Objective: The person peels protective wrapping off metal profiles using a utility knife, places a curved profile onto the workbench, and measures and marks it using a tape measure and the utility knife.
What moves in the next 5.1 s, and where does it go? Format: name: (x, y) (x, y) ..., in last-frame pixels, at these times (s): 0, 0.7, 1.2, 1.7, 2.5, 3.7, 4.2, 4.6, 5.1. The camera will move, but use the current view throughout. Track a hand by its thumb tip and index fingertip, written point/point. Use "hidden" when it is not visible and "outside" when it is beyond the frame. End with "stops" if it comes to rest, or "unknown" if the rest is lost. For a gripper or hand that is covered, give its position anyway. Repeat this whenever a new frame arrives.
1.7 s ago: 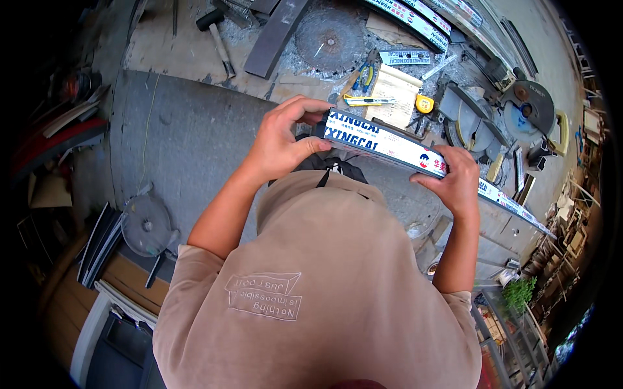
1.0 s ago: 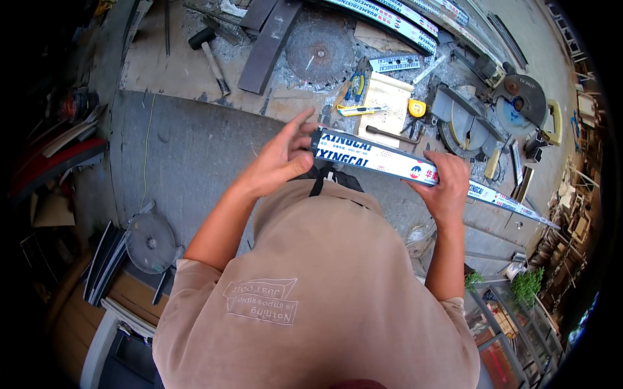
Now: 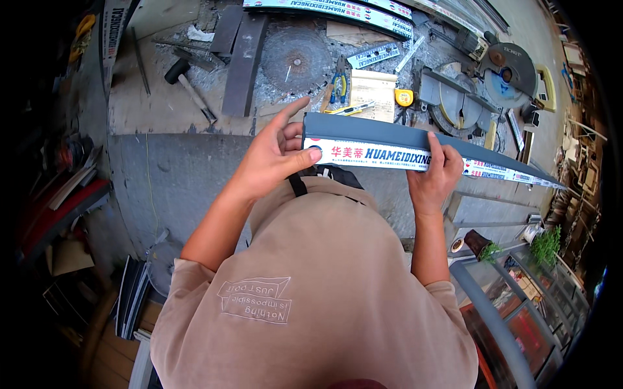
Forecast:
long grey metal profile with white printed film: (414, 151) (465, 152) (499, 137) (504, 131) (484, 118) (508, 130) stops
left hand: (323, 156)/(308, 102) (364, 140)/(342, 101) (418, 101)/(407, 87) (423, 85)/(410, 73) (418, 88)/(405, 89) (455, 108)/(447, 112) (454, 109)/(447, 110) (455, 105)/(448, 98) (454, 113)/(452, 99)
right hand: (415, 156)/(431, 136) (433, 159)/(450, 134) (455, 187)/(467, 177) (437, 204)/(447, 196) (470, 180)/(478, 168) (481, 128)/(490, 111) stops

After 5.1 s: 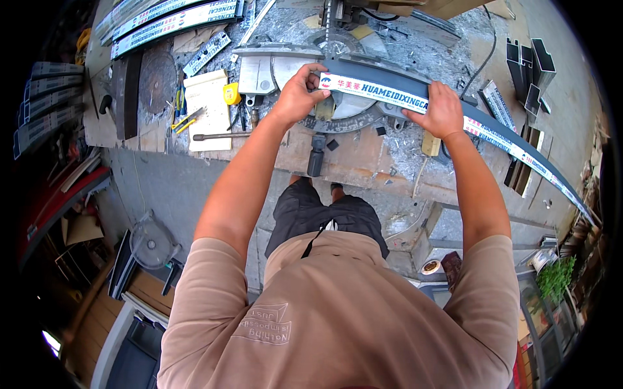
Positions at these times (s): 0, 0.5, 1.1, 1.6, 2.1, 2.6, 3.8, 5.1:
long grey metal profile with white printed film: (462, 117) (462, 117) (461, 116) (434, 102) (446, 103) (442, 102) (440, 102) (449, 103)
left hand: (330, 95)/(327, 74) (330, 93)/(323, 65) (239, 66)/(222, 61) (259, 57)/(245, 55) (261, 55)/(246, 54) (261, 60)/(244, 57) (260, 60)/(244, 58) (264, 76)/(250, 68)
right hand: (409, 111)/(431, 83) (410, 109)/(433, 90) (408, 110)/(431, 88) (416, 112)/(439, 98) (418, 113)/(442, 98) stops

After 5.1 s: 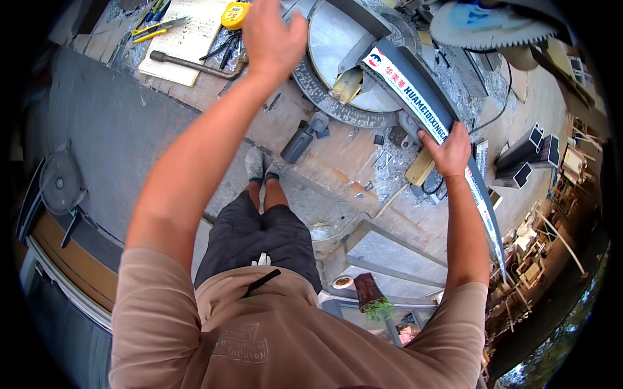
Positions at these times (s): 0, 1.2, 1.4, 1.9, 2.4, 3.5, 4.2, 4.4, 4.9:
long grey metal profile with white printed film: (456, 144) (456, 145) (452, 144) (454, 140) (459, 130) (452, 140) (450, 153) (448, 151) (441, 179)
left hand: (299, 12)/outside (387, 87)/(382, 69) (386, 104)/(384, 93) (357, 108)/(362, 97) (387, 132)/(403, 119) (382, 96)/(390, 60) (286, 43)/(272, 7) (272, 52)/(268, 9) (346, 71)/(355, 20)
right hand: (423, 133)/(451, 132) (420, 132)/(449, 131) (421, 133)/(449, 133) (424, 132)/(452, 130) (428, 133)/(454, 131) (422, 133)/(450, 130) (416, 132)/(444, 127) (416, 133)/(444, 121) (387, 154)/(430, 132)

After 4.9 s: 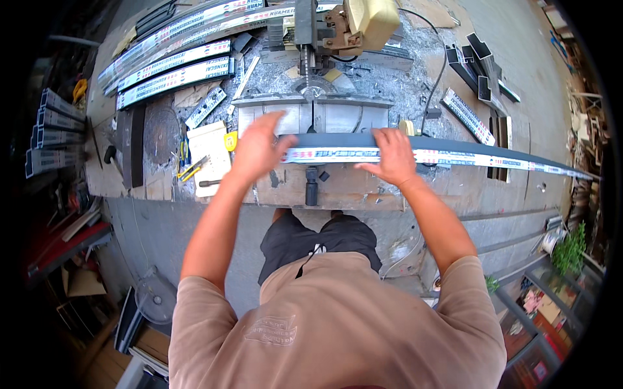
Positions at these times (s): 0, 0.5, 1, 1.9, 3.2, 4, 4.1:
long grey metal profile with white printed film: (419, 151) (283, 152) (246, 137) (238, 134) stops
wide metal profile with double-row printed film: (54, 160) (54, 160) (54, 160) (54, 160) (54, 160) (73, 157) (72, 162)
left hand: (295, 144)/(280, 113) (171, 169)/(179, 150) (182, 161)/(172, 142) (226, 275)/(226, 272) (157, 272)/(157, 270) (96, 196)/(103, 192) (87, 184)/(97, 179)
right hand: (360, 166)/(378, 131) (265, 172)/(257, 142) (275, 177)/(270, 153) (272, 213)/(269, 192) (46, 160)/(45, 132) (30, 162)/(43, 138) (25, 177)/(35, 154)

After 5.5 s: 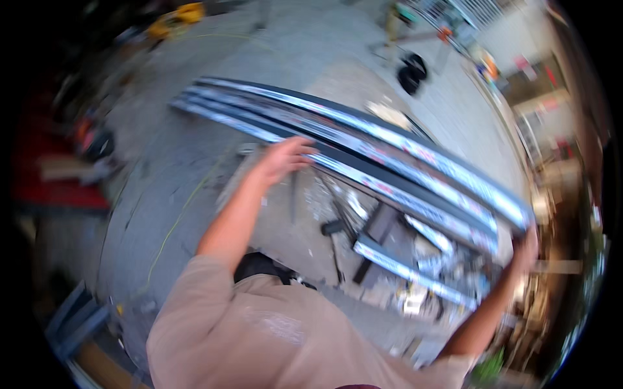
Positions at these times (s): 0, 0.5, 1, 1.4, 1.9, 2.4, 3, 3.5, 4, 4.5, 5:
wide metal profile with double-row printed film: (341, 167) (359, 178) (359, 178) (351, 173) (347, 141) (344, 165) (348, 180) (347, 178) (341, 172) (343, 177) (336, 181)
grey metal profile with white printed strip: (375, 126) (386, 126) (408, 136) (369, 124) (369, 124) (363, 123) (369, 128) stops
left hand: (299, 141)/(309, 146) (226, 209)/(231, 211) (243, 203)/(249, 204) (287, 160)/(289, 167) (311, 127)/(315, 133) (319, 135)/(323, 141) (295, 150)/(297, 157) (311, 156)/(311, 157) (308, 151)/(310, 154) (305, 147)/(309, 150) (290, 148)/(293, 151)
right hand: (527, 218)/(521, 217) (504, 194)/(497, 199) (510, 199)/(500, 202) (491, 243)/(489, 245) (529, 242)/(522, 239) (512, 210)/(508, 209) (495, 225)/(501, 228) (499, 255)/(499, 257) (499, 254)/(495, 254) (492, 257)/(486, 260) (472, 246)/(469, 247)

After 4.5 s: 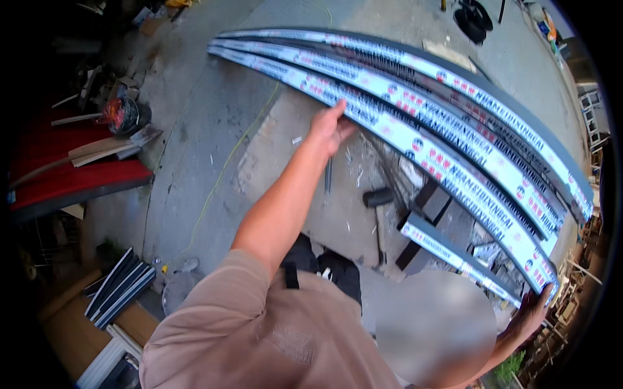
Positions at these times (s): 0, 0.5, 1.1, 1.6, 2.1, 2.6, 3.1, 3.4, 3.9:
wide metal profile with double-row printed film: (399, 136) (393, 142) (412, 152) (399, 125) (441, 154) (455, 154) (433, 131) (440, 127) (432, 110)
left hand: (343, 98)/(350, 101) (325, 100)/(331, 103) (254, 164)/(267, 163) (245, 222)/(247, 220) (269, 197)/(271, 192) (314, 104)/(312, 113) (350, 79)/(355, 84) (358, 78)/(358, 84) (347, 185)/(347, 175)
right hand: (551, 286)/(544, 283) (537, 270)/(533, 266) (542, 269)/(546, 263) (543, 253)/(547, 246) (539, 245)/(545, 236) (548, 240)/(550, 238) (547, 228)/(545, 231) (548, 231)/(538, 232) (399, 306)/(407, 304)

